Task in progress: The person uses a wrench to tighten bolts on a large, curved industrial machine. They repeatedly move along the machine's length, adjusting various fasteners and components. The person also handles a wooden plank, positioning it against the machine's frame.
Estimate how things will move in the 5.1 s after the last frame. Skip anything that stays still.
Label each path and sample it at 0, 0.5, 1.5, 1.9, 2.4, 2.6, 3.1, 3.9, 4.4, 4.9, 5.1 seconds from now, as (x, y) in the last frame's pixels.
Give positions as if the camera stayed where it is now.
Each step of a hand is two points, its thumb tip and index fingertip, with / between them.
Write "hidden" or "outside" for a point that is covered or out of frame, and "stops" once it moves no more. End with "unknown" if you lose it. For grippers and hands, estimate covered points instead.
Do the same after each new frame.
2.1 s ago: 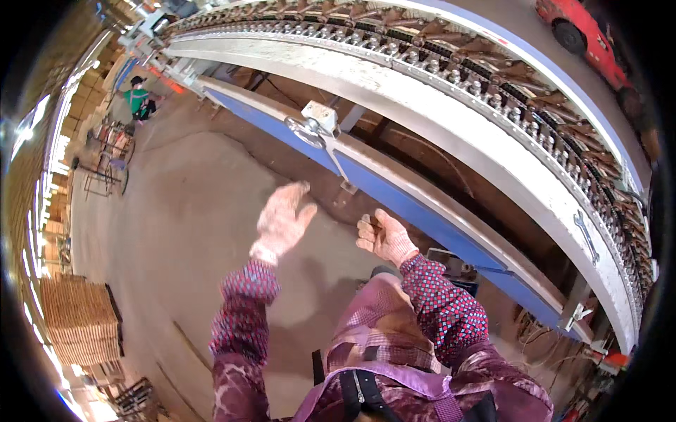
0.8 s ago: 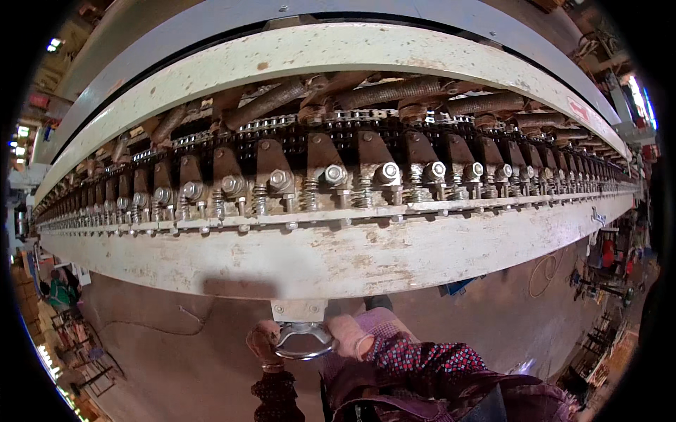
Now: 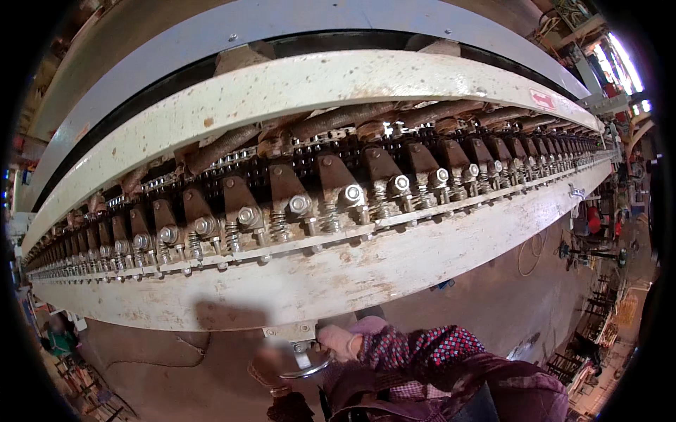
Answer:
chrome handwheel: (303, 361) (307, 352) (305, 353) (292, 342) (298, 345) stops
left hand: (275, 347)/(273, 351) (280, 326)/(274, 324) (280, 327)/(273, 324) (255, 329)/(255, 319) (272, 331)/(269, 326) (362, 339)/(362, 335) (553, 282)/(547, 284) (619, 208)/(618, 201) (612, 162)/(608, 154) (606, 155)/(605, 150) (606, 155)/(605, 151)
right hand: (318, 351)/(320, 349) (308, 351)/(307, 344) (310, 347)/(307, 341) (311, 336)/(309, 325) (398, 349)/(396, 348) (469, 347)/(470, 340) (558, 305)/(557, 301) (608, 218)/(606, 216) (617, 164)/(617, 162) (611, 153)/(610, 151) (609, 153)/(609, 151)

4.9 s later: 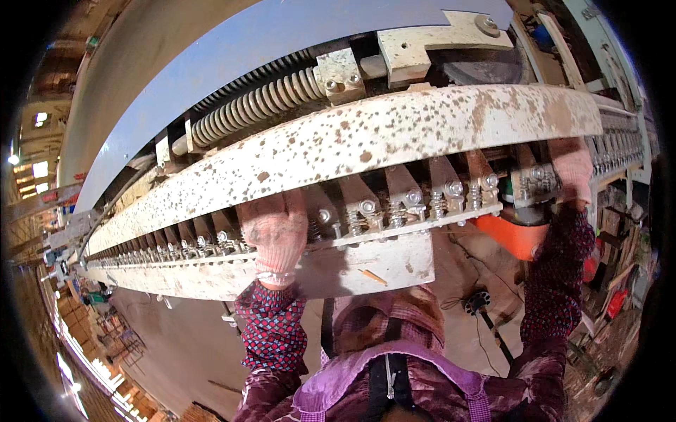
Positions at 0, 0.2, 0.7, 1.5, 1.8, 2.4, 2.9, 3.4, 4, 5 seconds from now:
left hand: (292, 192)/(280, 175) (290, 193)/(280, 178) (311, 208)/(305, 186) (289, 195)/(275, 182) (288, 192)/(278, 182) (240, 330)/(202, 307) (199, 383)/(189, 380) (175, 364)/(170, 361) (138, 331)/(135, 329) (116, 293)/(114, 290)
right hand: (547, 131)/(555, 124) (551, 132)/(559, 122) (554, 139)/(564, 126) (549, 138)/(559, 122) (553, 135)/(561, 119) (473, 267)/(473, 213) (193, 362)/(193, 358) (167, 334)/(171, 332) (138, 313)/(140, 308) (124, 291)/(124, 288)

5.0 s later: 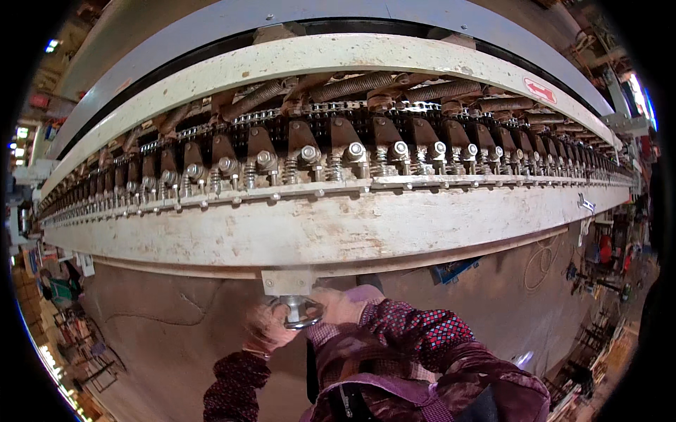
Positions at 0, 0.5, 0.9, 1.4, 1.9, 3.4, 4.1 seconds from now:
left hand: (301, 319)/(290, 310) (289, 319)/(280, 319) (290, 318)/(281, 321) (296, 325)/(288, 318) (298, 323)/(283, 313) (274, 310)/(268, 309) (293, 307)/(285, 299)
right hand: (308, 309)/(302, 299) (312, 310)/(303, 302) (307, 311)/(299, 300) (309, 314)/(308, 302) (314, 309)/(313, 299) (310, 312)/(314, 310) (304, 309)/(305, 303)

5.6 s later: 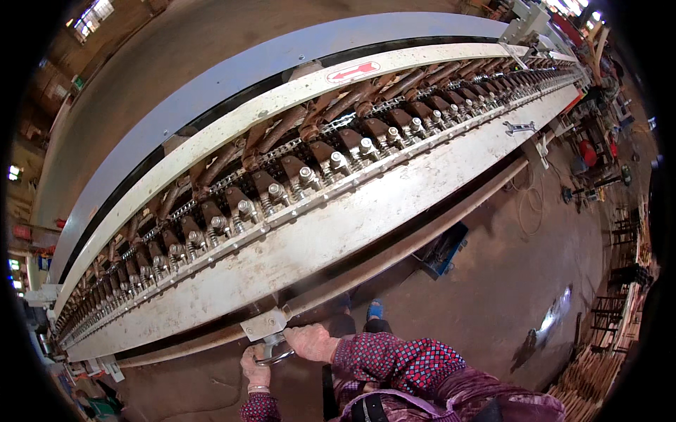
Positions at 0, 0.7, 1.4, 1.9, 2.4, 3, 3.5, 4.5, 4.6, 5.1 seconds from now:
left hand: (259, 346)/(261, 350) (319, 337)/(316, 345) (556, 208)/(551, 196) (588, 114)/(584, 101) (564, 76)/(556, 74) stops
right hand: (294, 340)/(294, 337) (441, 305)/(435, 294) (565, 237)/(562, 236) (585, 184)/(583, 184) (582, 90)/(581, 88) (565, 73)/(562, 69) stops

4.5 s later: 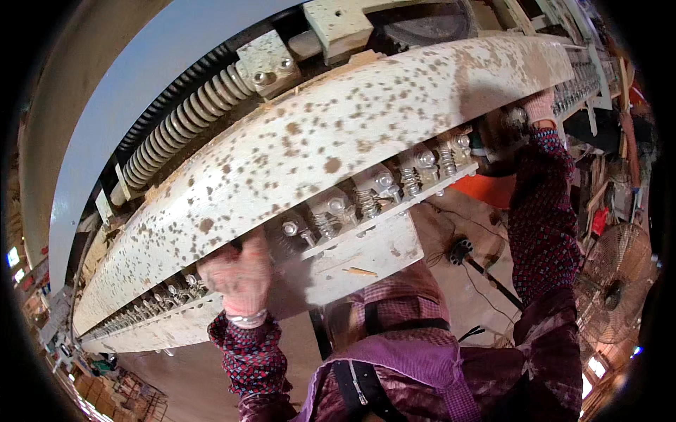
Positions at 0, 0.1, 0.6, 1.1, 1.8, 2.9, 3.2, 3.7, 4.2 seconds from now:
left hand: (253, 213)/(241, 205) (243, 210)/(230, 204) (275, 206)/(262, 205) (283, 216)/(250, 196) (265, 234)/(238, 210) (289, 183)/(263, 154) (263, 197)/(265, 165) (296, 211)/(271, 191) (260, 219)/(227, 206)
right hand: (513, 72)/(518, 56) (510, 71)/(514, 53) (516, 73)/(521, 56) (522, 80)/(529, 63) (521, 86)/(529, 70) (429, 112)/(456, 84) (425, 108)/(451, 78) (432, 142)/(443, 114) (526, 84)/(530, 74)

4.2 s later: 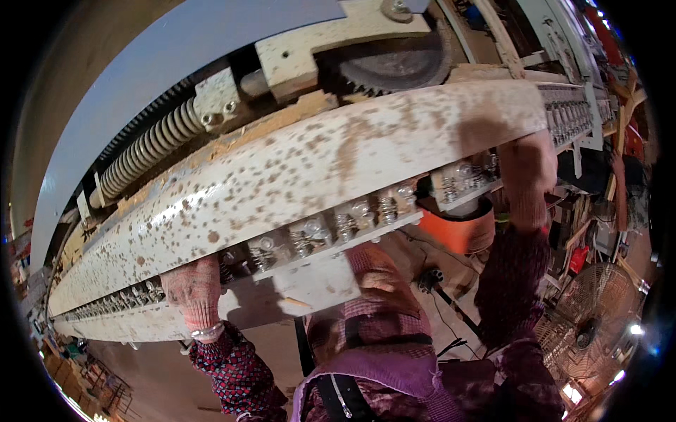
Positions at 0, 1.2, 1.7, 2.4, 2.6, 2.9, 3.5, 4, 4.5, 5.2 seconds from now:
left hand: (213, 240)/(187, 224) (203, 241)/(190, 226) (203, 224)/(179, 206) (215, 249)/(196, 238) (231, 272)/(198, 259) (241, 288)/(206, 269) (216, 371)/(195, 366) (196, 415)/(188, 416) (171, 409)/(170, 410) (128, 388)/(128, 389)
right hand: (500, 129)/(507, 119) (488, 112)/(496, 91) (481, 106)/(488, 85) (470, 118)/(474, 96) (462, 163)/(467, 145) (306, 247)/(298, 233) (234, 369)/(227, 366) (193, 408)/(190, 403) (164, 392)/(161, 386) (110, 376)/(109, 371)

